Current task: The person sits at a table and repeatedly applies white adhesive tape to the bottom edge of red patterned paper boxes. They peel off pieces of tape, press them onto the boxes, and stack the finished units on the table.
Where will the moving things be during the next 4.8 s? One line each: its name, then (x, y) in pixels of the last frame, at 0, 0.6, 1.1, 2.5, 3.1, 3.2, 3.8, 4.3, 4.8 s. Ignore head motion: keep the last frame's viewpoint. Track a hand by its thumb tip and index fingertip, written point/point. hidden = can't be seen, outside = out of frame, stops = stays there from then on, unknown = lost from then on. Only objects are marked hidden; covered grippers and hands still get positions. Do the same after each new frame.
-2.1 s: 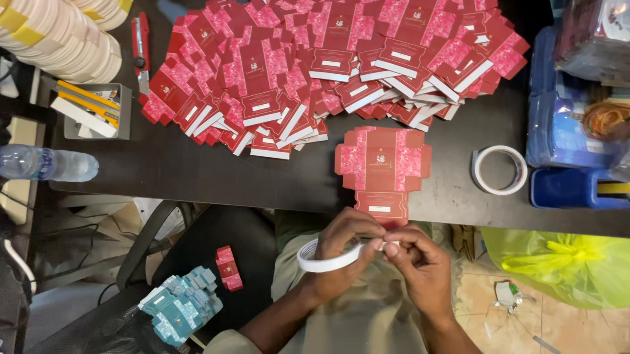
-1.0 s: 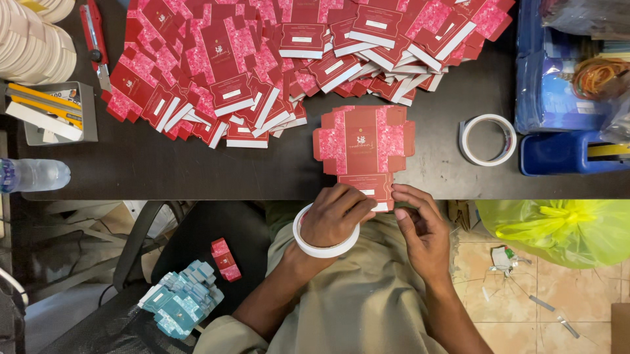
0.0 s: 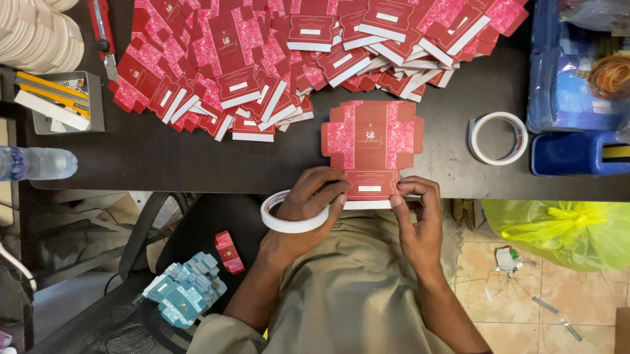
white adhesive tape roll: (294, 211) (290, 214) (291, 217) (305, 227) (201, 186) (222, 199) (320, 246) (315, 226) (330, 233)
flat red patterned paper box: (371, 148) (369, 148) (369, 149) (365, 149) (209, 20) (176, 19) (165, 16) stops
left hand: (349, 196)/(353, 190) (333, 194)/(347, 188) (335, 194)/(346, 189) (353, 206)/(361, 170) (237, 140)/(208, 108) (254, 159)/(233, 128) (364, 232)/(373, 217) (371, 207)/(369, 207) (390, 227)/(388, 209)
right hand: (397, 194)/(403, 187) (395, 196)/(404, 188) (375, 191)/(386, 179) (382, 190)/(362, 183) (405, 216)/(390, 204) (402, 218)/(387, 208) (384, 224)/(380, 214) (421, 199)/(420, 177) (409, 218)/(406, 207)

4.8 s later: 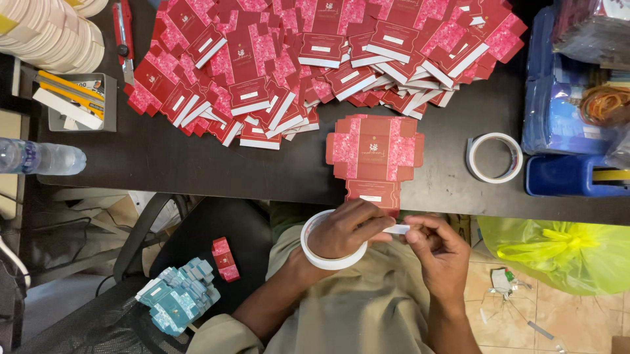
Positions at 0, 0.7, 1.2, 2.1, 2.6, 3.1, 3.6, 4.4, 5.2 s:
white adhesive tape roll: (334, 240) (331, 234) (322, 227) (297, 221) (300, 222) (302, 236) (293, 228) (302, 236) (308, 243)
left hand: (392, 237)/(392, 220) (382, 216)/(373, 214) (379, 225)/(371, 211) (343, 203)/(356, 203) (344, 204)/(356, 202) (334, 218)/(355, 201) (328, 201)/(348, 194) (344, 207)/(356, 191) (359, 213)/(357, 201)
right hand: (411, 230)/(408, 219) (399, 223)/(399, 206) (395, 207)/(398, 201) (394, 207)/(398, 202) (352, 203)/(360, 188) (354, 210)/(364, 188) (370, 210)/(369, 183) (380, 197)/(369, 187) (436, 212)/(427, 185)

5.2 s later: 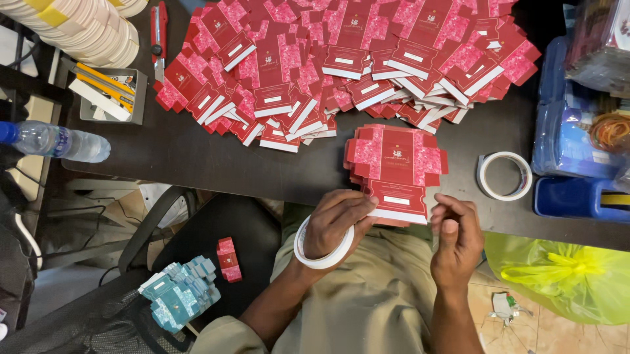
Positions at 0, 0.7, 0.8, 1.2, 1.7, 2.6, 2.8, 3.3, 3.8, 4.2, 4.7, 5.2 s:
white adhesive tape roll: (324, 241) (330, 243) (331, 244) (319, 242) (341, 253) (337, 238) (340, 236) (326, 234) (341, 236) (343, 236) (344, 235) (320, 225)
flat red patterned paper box: (398, 168) (392, 154) (390, 164) (421, 68) (397, 54) stops
left hand: (375, 216)/(374, 204) (378, 221)/(386, 215) (378, 221)/(387, 216) (364, 219)/(358, 188) (365, 258)/(366, 191) (391, 226)/(394, 218) (393, 221)/(394, 212) (370, 212)/(369, 204) (392, 226)/(389, 220) (393, 225)/(391, 218) (394, 224)/(392, 216) (359, 212)/(381, 207)
right hand: (449, 220)/(441, 195) (419, 203)/(434, 180) (422, 200)/(434, 176) (428, 182)/(451, 140) (376, 244)/(367, 227) (430, 223)/(433, 198) (432, 222)/(438, 197) (396, 229)/(417, 204) (401, 228)/(419, 204) (402, 227)/(419, 204) (413, 215)/(415, 202) (412, 215)/(414, 205)

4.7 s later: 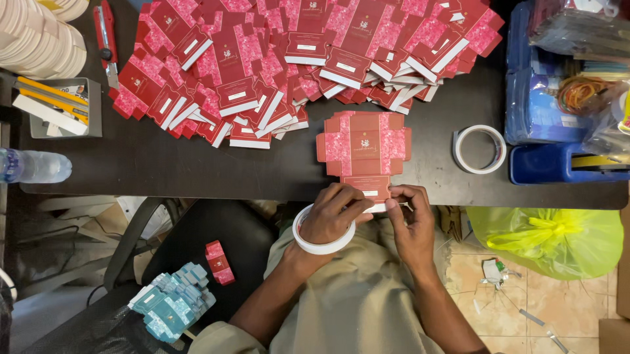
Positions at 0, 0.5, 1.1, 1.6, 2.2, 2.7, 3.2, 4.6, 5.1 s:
white adhesive tape roll: (324, 229) (298, 222) (298, 224) (300, 223) (288, 227) (291, 215) (331, 222) (330, 228) (334, 227)
flat red patterned paper box: (364, 155) (364, 155) (364, 156) (364, 155) (364, 153) (346, 143) (259, 31) stops
left hand: (373, 211)/(371, 204) (336, 204)/(357, 197) (338, 203)/(356, 197) (335, 202)/(354, 194) (322, 196)/(342, 186) (338, 183)/(350, 166) (378, 213)/(361, 160) (380, 209)/(370, 208) (381, 207)/(370, 209)
right hand: (392, 200)/(393, 186) (391, 200)/(392, 189) (390, 201)/(393, 190) (346, 199)/(350, 179) (368, 206)/(361, 181) (428, 197)/(414, 170) (378, 215)/(360, 199) (404, 199)/(402, 190) (397, 205)/(392, 197)

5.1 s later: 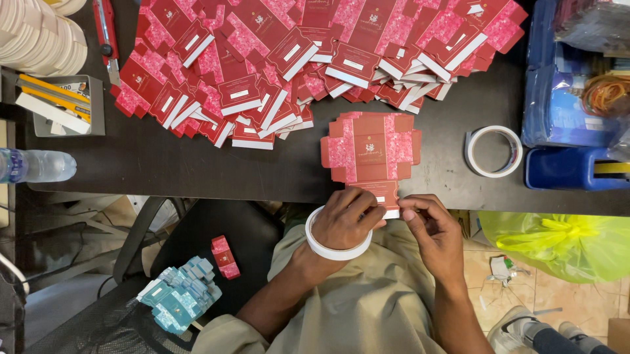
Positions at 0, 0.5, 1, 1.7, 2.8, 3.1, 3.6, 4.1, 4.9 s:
white adhesive tape roll: (339, 233) (317, 222) (300, 224) (303, 232) (299, 242) (252, 204) (331, 259) (324, 241) (318, 230)
flat red patterned paper box: (371, 158) (372, 158) (371, 159) (371, 157) (367, 163) (317, 78) (309, 85) stops
left hand: (388, 214)/(377, 216) (374, 227)/(371, 211) (343, 212)/(357, 206) (340, 209)/(359, 205) (351, 223)/(364, 203) (301, 166)/(301, 156) (374, 250)/(367, 194) (380, 228)/(383, 216) (369, 209)/(369, 199)
right hand: (406, 211)/(400, 202) (398, 206)/(401, 198) (397, 206)/(401, 198) (356, 205)/(361, 191) (390, 229)/(384, 198) (421, 223)/(405, 209) (377, 243)/(363, 221) (404, 232)/(397, 218) (381, 216)/(401, 190)

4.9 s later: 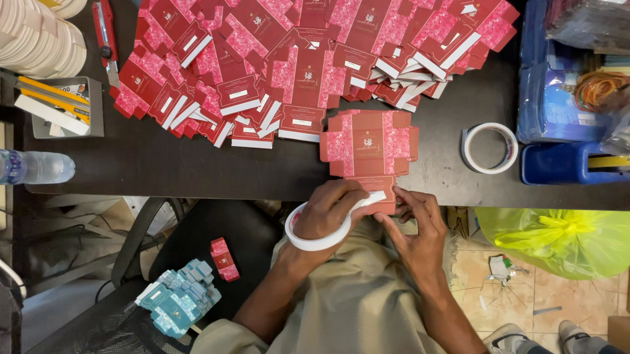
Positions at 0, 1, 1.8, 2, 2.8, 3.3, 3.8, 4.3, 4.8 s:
white adhesive tape roll: (318, 226) (328, 228) (319, 220) (307, 218) (304, 218) (301, 227) (301, 245) (297, 244) (315, 246)
flat red patterned paper box: (368, 155) (369, 154) (370, 154) (368, 155) (367, 155) (364, 156) (354, 170) (362, 147) (332, 16)
left hand: (368, 204)/(367, 195) (379, 213)/(374, 206) (374, 216)/(371, 204) (352, 204)/(364, 201) (345, 204)/(362, 201) (337, 211)/(359, 197) (354, 223)/(362, 194) (334, 213)/(333, 187) (358, 230)/(348, 189)
right hand: (380, 212)/(399, 186) (390, 214)/(399, 187) (395, 201)/(399, 187) (394, 202)/(399, 187) (356, 198)/(363, 180) (359, 215)/(363, 180) (364, 240)/(359, 210) (395, 190)/(388, 184) (366, 240)/(356, 225)

